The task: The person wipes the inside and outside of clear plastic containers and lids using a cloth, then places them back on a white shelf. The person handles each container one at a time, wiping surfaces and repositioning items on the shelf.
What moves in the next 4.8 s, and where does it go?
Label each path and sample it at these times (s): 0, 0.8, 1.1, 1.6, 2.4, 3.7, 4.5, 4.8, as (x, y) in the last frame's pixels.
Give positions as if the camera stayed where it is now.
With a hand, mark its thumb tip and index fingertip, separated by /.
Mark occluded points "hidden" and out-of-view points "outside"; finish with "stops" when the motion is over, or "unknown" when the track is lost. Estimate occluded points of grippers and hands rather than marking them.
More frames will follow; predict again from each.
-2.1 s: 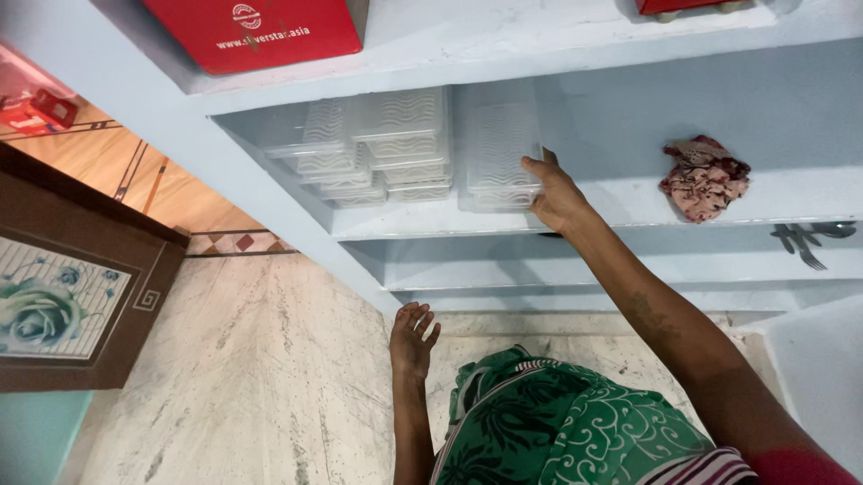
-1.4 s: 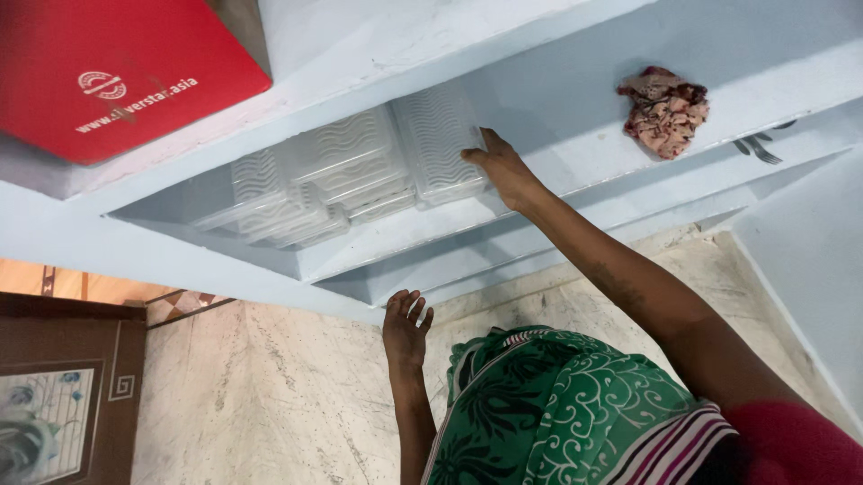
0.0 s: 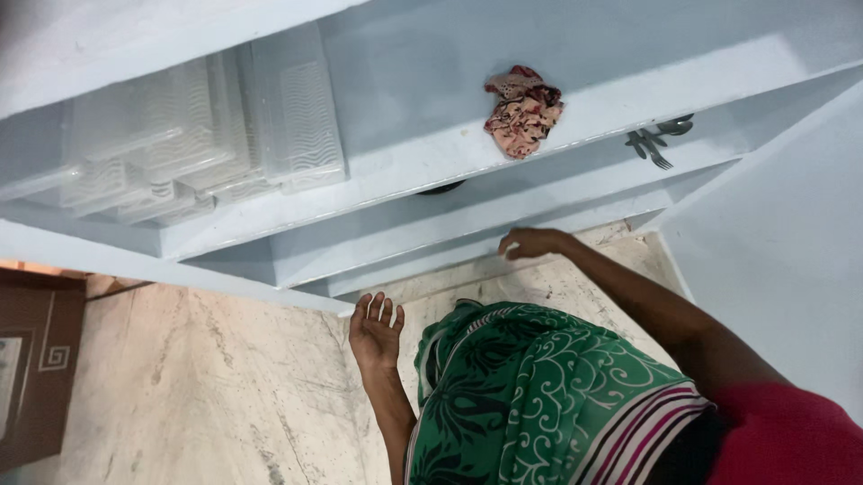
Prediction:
pink and red patterned cloth: (522, 112) (522, 112) (522, 112) (522, 112) (522, 112) (522, 112) (504, 120) (453, 174)
left hand: (358, 306)/(367, 299) (348, 380)/(354, 371) (335, 370)/(340, 361) (325, 385)/(330, 375) (294, 394)/(298, 386) (454, 261)/(465, 258) (328, 389)/(332, 373) (325, 393)/(321, 360)
right hand: (501, 261)/(494, 257) (531, 143)/(528, 120) (510, 175)/(507, 156) (428, 183)/(414, 171) (445, 170)/(449, 148) (506, 184)/(509, 181) (480, 154)/(481, 114) (456, 199)/(448, 185)

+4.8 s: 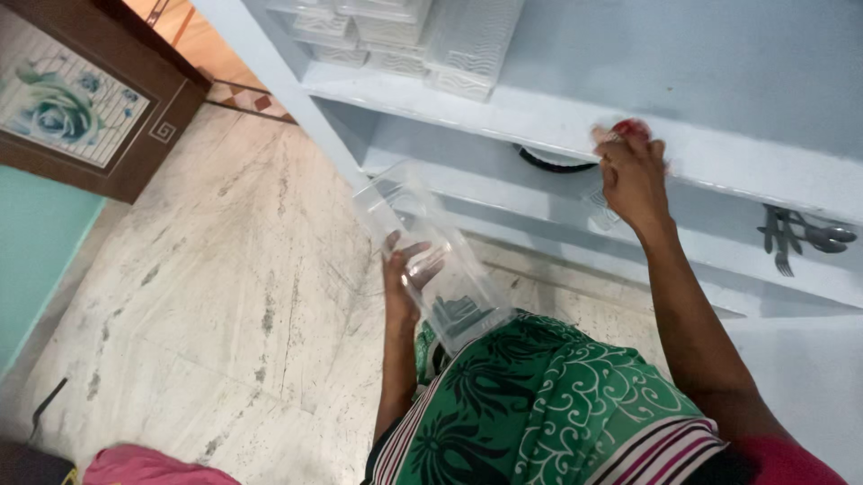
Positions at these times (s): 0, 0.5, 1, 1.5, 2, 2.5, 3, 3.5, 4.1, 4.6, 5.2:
pink and red patterned cloth: (624, 136) (409, 229) (409, 227) (448, 240) (487, 253) (433, 268) (445, 251) (484, 326) (398, 320) (460, 306) (630, 250)
clear open plastic container: (431, 256) (447, 264) (403, 278) (357, 262) (431, 304) (438, 280) (429, 284) (404, 299) (429, 308) (480, 298) (527, 259)
left hand: (396, 255)/(397, 233) (437, 265)/(401, 223) (400, 291)/(363, 244) (333, 264)/(296, 248) (344, 292)/(341, 306) (349, 306)/(366, 322) (347, 306)/(342, 335) (316, 293)/(320, 302) (359, 317)/(365, 305) (380, 271)/(399, 265) (447, 250)/(466, 235)
right hand: (597, 167)/(597, 152) (405, 237)/(414, 195) (399, 254)/(385, 227) (367, 373)/(382, 334) (501, 251)/(500, 241) (446, 271)/(439, 261) (451, 267)/(439, 252) (494, 257)/(482, 243) (418, 304)/(397, 281) (474, 297)/(446, 272) (609, 260)/(608, 232)

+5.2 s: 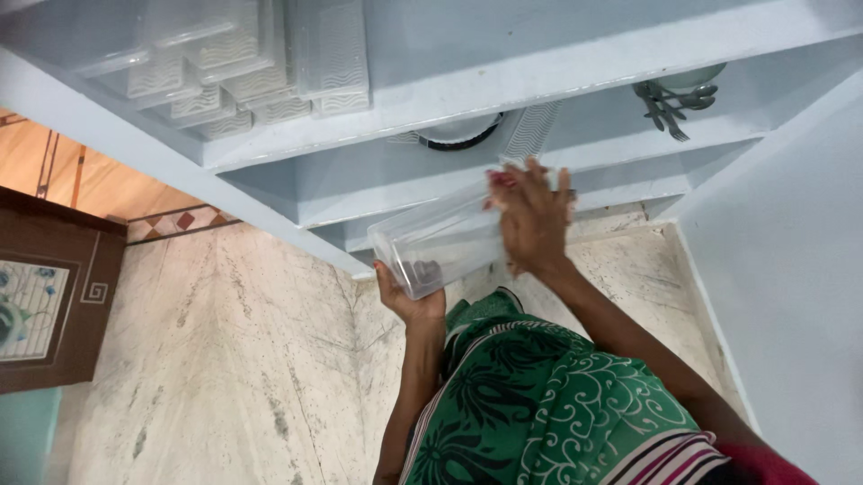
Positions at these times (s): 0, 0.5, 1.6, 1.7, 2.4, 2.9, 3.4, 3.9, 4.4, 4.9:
pink and red patterned cloth: (510, 186) (590, 265) (494, 277) (501, 232) (534, 249) (513, 151) (512, 280) (461, 289) (423, 223) (414, 324)
clear open plastic container: (452, 240) (498, 215) (479, 240) (490, 236) (480, 242) (492, 243) (450, 232) (454, 243) (450, 269) (359, 298)
left hand: (376, 264)/(389, 244) (380, 230)/(407, 221) (444, 248)/(467, 221) (453, 243)/(486, 216) (483, 260)/(444, 212) (493, 272)/(464, 211) (440, 261)/(415, 211) (449, 272)/(428, 220) (440, 291)/(409, 240) (334, 333)/(297, 304)
right hand: (511, 206)/(497, 183) (582, 227)/(575, 235) (481, 323)/(466, 297) (481, 269)/(465, 240) (540, 241)/(522, 222) (525, 113)/(521, 98) (523, 257)/(525, 236) (453, 310)/(436, 269) (421, 253)/(410, 217) (398, 331)/(400, 328)

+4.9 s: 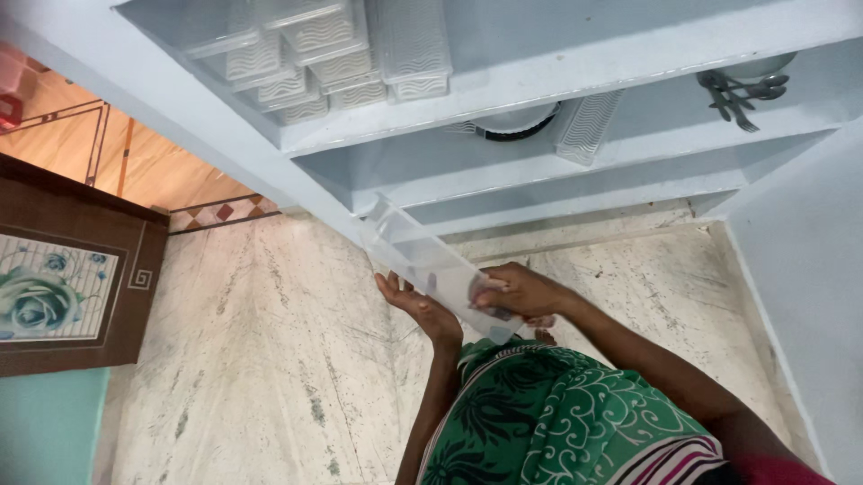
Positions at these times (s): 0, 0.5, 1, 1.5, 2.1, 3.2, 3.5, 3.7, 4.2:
pink and red patterned cloth: (491, 296) (568, 238) (488, 265) (493, 269) (567, 283) (585, 273) (673, 259) (713, 255) (712, 46)
clear open plastic container: (438, 269) (489, 306) (461, 300) (475, 299) (489, 286) (545, 272) (534, 219) (571, 210) (601, 19)
left hand: (421, 302)/(376, 276) (406, 311)/(414, 331) (376, 330)/(399, 343) (407, 343)/(413, 342) (357, 338)/(395, 314) (451, 266)/(449, 261) (427, 229)/(428, 225) (460, 198)/(474, 189) (460, 195)/(462, 191)
right hand: (477, 302)/(475, 301) (541, 211)/(544, 219) (480, 264)/(482, 243) (498, 260)/(489, 252) (576, 228)/(572, 222) (519, 283)/(510, 271) (676, 194)/(649, 186) (684, 209)/(671, 187) (624, 67)/(626, 56)

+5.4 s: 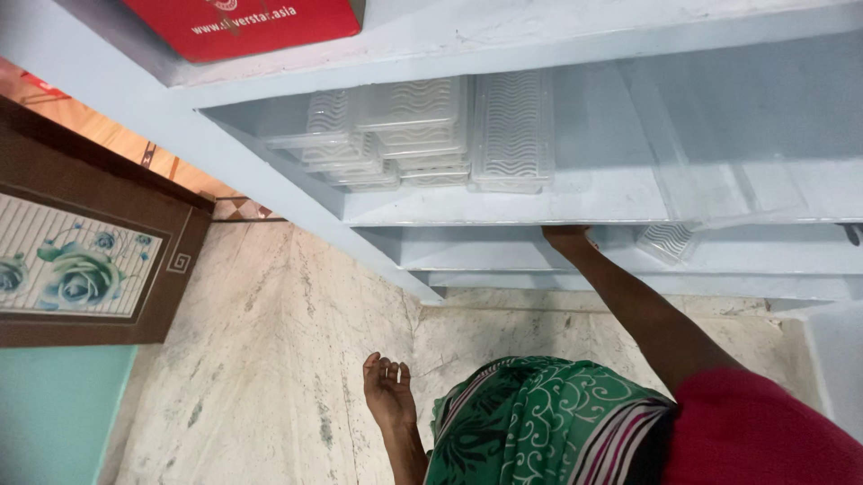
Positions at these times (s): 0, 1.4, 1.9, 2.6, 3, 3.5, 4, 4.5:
pink and red patterned cloth: hidden (556, 226) (553, 263) (548, 320) (540, 343) (597, 373) (678, 378) (617, 310)
white wavy slotted tray: hidden hidden (455, 285) (481, 264) (521, 276) (580, 301) (596, 315) (674, 328)
clear flat plastic lid: hidden hidden (440, 279) (470, 261) (476, 263) (490, 246) (510, 233) (510, 233)
left hand: (376, 360)/(376, 355) (377, 335)/(381, 332) (453, 287)/(459, 277) (476, 271)/(489, 265) (480, 263)/(480, 252) (468, 221)/(453, 208) (546, 261)/(578, 248) (590, 303)/(613, 276)
right hand: (539, 211)/(546, 201) (543, 242)/(544, 231) (496, 343)/(494, 329) (492, 322)/(502, 300) (532, 300)/(542, 299) (596, 334)/(599, 345) (641, 337)/(636, 329) (611, 318)/(618, 302)

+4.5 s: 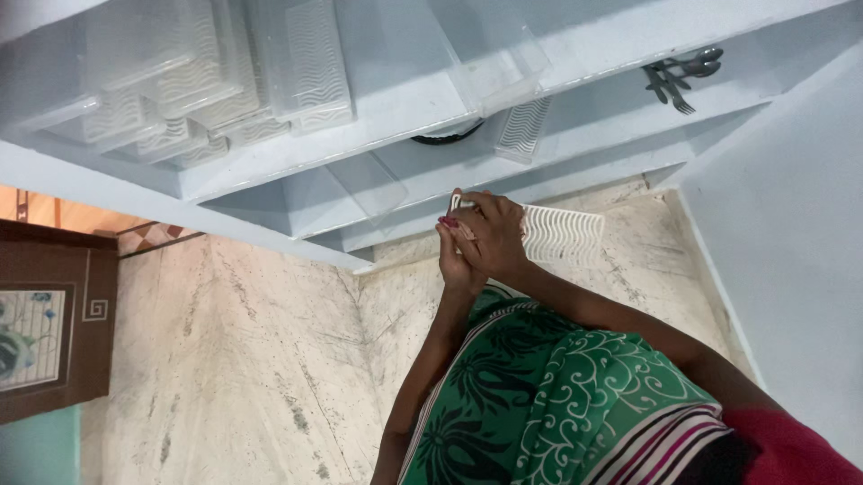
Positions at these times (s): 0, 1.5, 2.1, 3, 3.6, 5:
pink and red patterned cloth: (457, 225) (527, 295) (504, 147) (492, 251) (565, 311) (516, 326)
white wavy slotted tray: (529, 229) (469, 226) (527, 251) (489, 233) (464, 258) (425, 279)
left hand: (439, 226)/(461, 196) (432, 212)/(459, 186) (496, 241)/(531, 219) (452, 232)/(495, 204) (446, 278)/(445, 220) (401, 269)/(419, 225)
right hand: (455, 234)/(455, 216) (521, 306)/(513, 292) (510, 164)/(497, 129) (504, 286)/(481, 249) (540, 283)/(524, 281) (469, 313)/(460, 314)

